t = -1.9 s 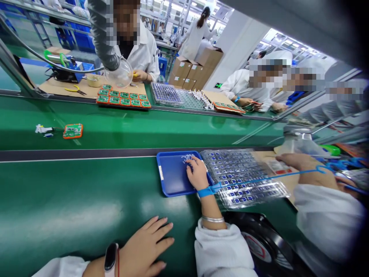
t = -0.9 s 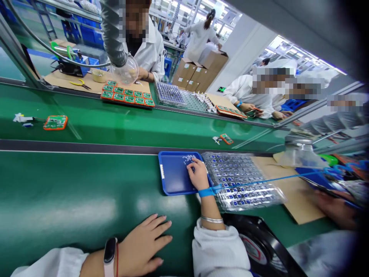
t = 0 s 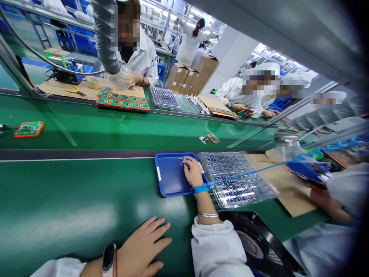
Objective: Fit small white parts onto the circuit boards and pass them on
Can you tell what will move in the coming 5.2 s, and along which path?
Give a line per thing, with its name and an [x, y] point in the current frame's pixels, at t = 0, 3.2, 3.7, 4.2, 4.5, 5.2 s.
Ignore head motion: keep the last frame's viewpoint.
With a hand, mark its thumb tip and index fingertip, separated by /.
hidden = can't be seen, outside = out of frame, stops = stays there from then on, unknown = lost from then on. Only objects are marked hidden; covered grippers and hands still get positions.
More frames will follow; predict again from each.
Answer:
green circuit board in orange housing: [213, 138] [213, 138] [213, 138] [213, 138] [213, 138] [158, 152]

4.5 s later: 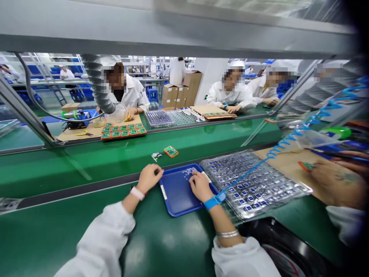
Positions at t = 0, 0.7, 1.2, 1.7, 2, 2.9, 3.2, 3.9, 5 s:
green circuit board in orange housing: [171, 152] [148, 170] [131, 238] [133, 236] [131, 235] [132, 235] [128, 237] [131, 238] [112, 155]
left hand: [164, 171]/[163, 173] [144, 165]/[142, 166] [137, 224]/[139, 219] [140, 221]/[143, 225] [142, 222]/[142, 221] [146, 229]/[144, 223] [144, 226]/[145, 221] [141, 222]/[143, 226] [120, 158]/[109, 152]
right hand: [192, 179]/[190, 182] [183, 181]/[182, 183] [144, 218]/[145, 222] [145, 219]/[146, 224] [151, 215]/[150, 219] [191, 183]/[195, 185] [169, 197]/[171, 197] [145, 222]/[146, 226] [187, 177]/[188, 180]

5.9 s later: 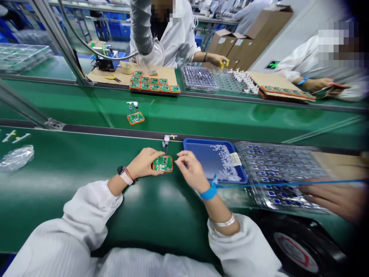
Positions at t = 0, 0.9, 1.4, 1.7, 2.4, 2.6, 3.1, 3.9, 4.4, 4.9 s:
green circuit board in orange housing: [163, 164] [160, 174] [161, 172] [160, 172] [158, 173] [158, 175] [158, 176] [157, 181] [172, 169] [158, 119]
left hand: [164, 172]/[166, 154] [162, 166]/[162, 168] [162, 167]/[163, 163] [162, 167]/[164, 162] [163, 168]/[164, 169] [163, 166]/[163, 170] [162, 168]/[163, 173] [161, 169]/[161, 170] [162, 172]/[161, 152] [154, 125]/[148, 112]
right hand: [181, 159]/[181, 163] [168, 166]/[167, 170] [225, 154]/[224, 157] [223, 154]/[223, 158] [167, 167]/[166, 171] [166, 167]/[166, 171] [166, 169]/[166, 174] [166, 169]/[165, 174] [222, 145]/[221, 146] [219, 145]/[217, 146]

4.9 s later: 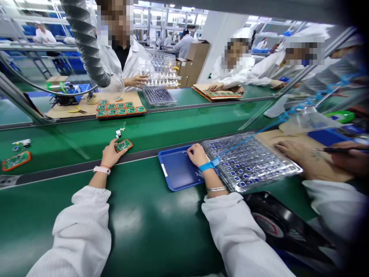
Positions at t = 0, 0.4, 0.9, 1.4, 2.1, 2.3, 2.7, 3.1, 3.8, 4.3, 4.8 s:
green circuit board in orange housing: [123, 146] [123, 148] [83, 153] stops
left hand: [127, 148]/[118, 138] [122, 151]/[118, 143] [116, 160]/[117, 155] [111, 169]/[115, 163] [115, 168]/[119, 162] [116, 168]/[119, 163] stops
right hand: [188, 151]/[187, 151] [188, 150]/[187, 152] [187, 152]/[186, 155] [194, 154]/[189, 153] [191, 149]/[189, 149] [189, 148]/[191, 149] [191, 147]/[190, 148] [192, 147]/[192, 148] [190, 157]/[187, 157] [194, 159]/[188, 158] [195, 160]/[189, 159]

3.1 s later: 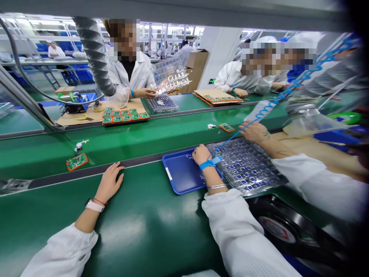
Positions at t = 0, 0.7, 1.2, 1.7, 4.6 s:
right hand: [196, 151]/[196, 153] [194, 162]/[191, 161] [198, 164]/[192, 163] [199, 164]/[193, 163] [192, 164]/[189, 160]

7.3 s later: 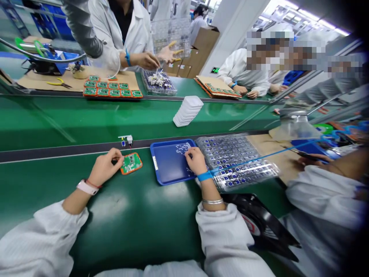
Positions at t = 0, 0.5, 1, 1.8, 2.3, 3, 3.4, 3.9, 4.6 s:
green circuit board in orange housing: [131, 163] [135, 182] [137, 183] [132, 185] [134, 185] [137, 183] [139, 184] [136, 184] [130, 175]
left hand: [123, 158]/[121, 158] [133, 183]/[134, 176] [132, 179]/[133, 180] [132, 178]/[131, 178] [132, 179]/[133, 178] [134, 178]/[134, 179] [133, 180]/[135, 181] [131, 178]/[131, 179] [130, 185]/[128, 167]
right hand: [186, 153]/[184, 156] [166, 161]/[165, 163] [137, 177]/[136, 181] [139, 174]/[138, 179] [188, 153]/[187, 156] [151, 170]/[150, 174] [137, 178]/[137, 182] [137, 178]/[136, 182] [222, 127]/[226, 130]

